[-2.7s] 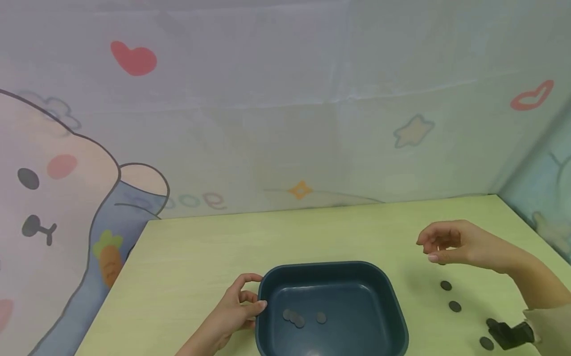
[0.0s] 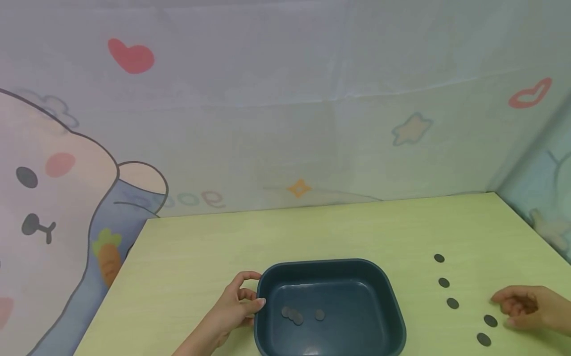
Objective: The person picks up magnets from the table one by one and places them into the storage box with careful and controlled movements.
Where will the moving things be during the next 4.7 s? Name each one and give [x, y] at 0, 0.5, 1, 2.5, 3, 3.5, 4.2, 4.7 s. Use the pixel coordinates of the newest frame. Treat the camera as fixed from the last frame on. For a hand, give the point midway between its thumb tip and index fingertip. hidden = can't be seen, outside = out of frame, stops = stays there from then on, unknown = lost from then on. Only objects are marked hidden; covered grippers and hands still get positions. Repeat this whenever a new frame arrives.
dark round magnet: [491, 320] [491, 320] [491, 321] [493, 305] [487, 295] [480, 285] [457, 271] [430, 261]
right hand: [483, 304] [478, 312] [476, 314] [478, 297] unknown

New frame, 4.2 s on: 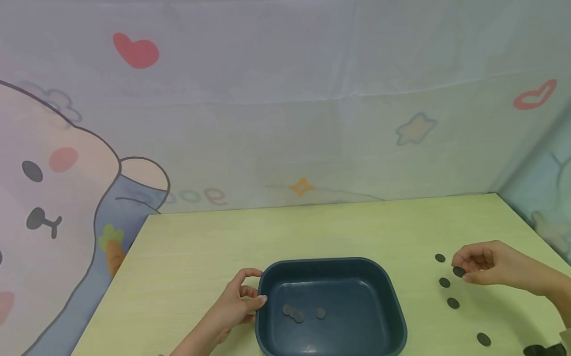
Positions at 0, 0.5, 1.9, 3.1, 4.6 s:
dark round magnet: [459, 271] [432, 261] [393, 249] [352, 250] [309, 267]
right hand: [446, 266] [424, 257] [386, 247] [348, 247] [307, 263]

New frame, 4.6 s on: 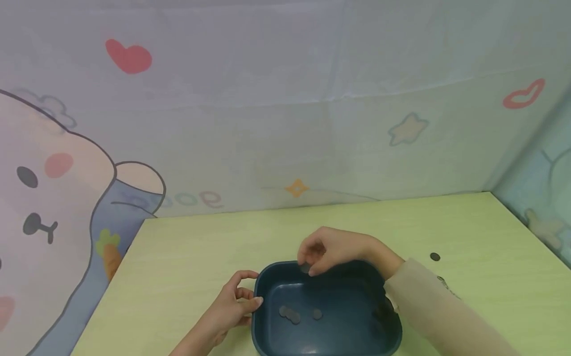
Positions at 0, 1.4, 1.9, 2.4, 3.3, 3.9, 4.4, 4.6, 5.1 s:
dark round magnet: [305, 268] [300, 303] stops
right hand: [302, 264] [367, 247] [393, 245] [419, 243] [430, 246] [429, 248] [427, 251] stops

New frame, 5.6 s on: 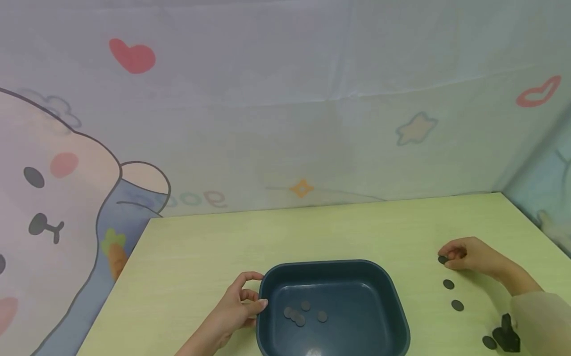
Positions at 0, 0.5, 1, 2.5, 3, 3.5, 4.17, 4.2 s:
dark round magnet: [443, 259] [445, 258] [444, 255] [428, 249] [405, 252] [384, 252] [366, 254] [364, 254]
right hand: [429, 255] [431, 252] [431, 252] [416, 247] [395, 248] [376, 250] [358, 252] [358, 252]

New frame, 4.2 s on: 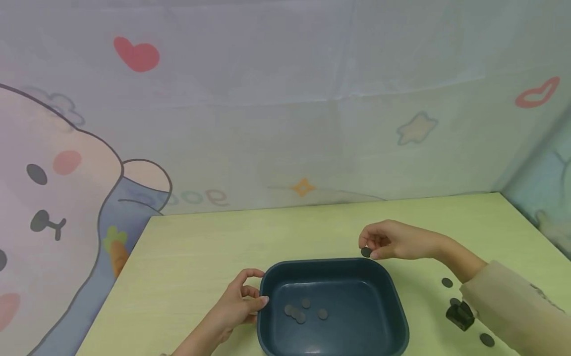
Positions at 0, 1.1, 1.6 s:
dark round magnet: [366, 252] [336, 260] hidden
right hand: [359, 250] [330, 257] unknown

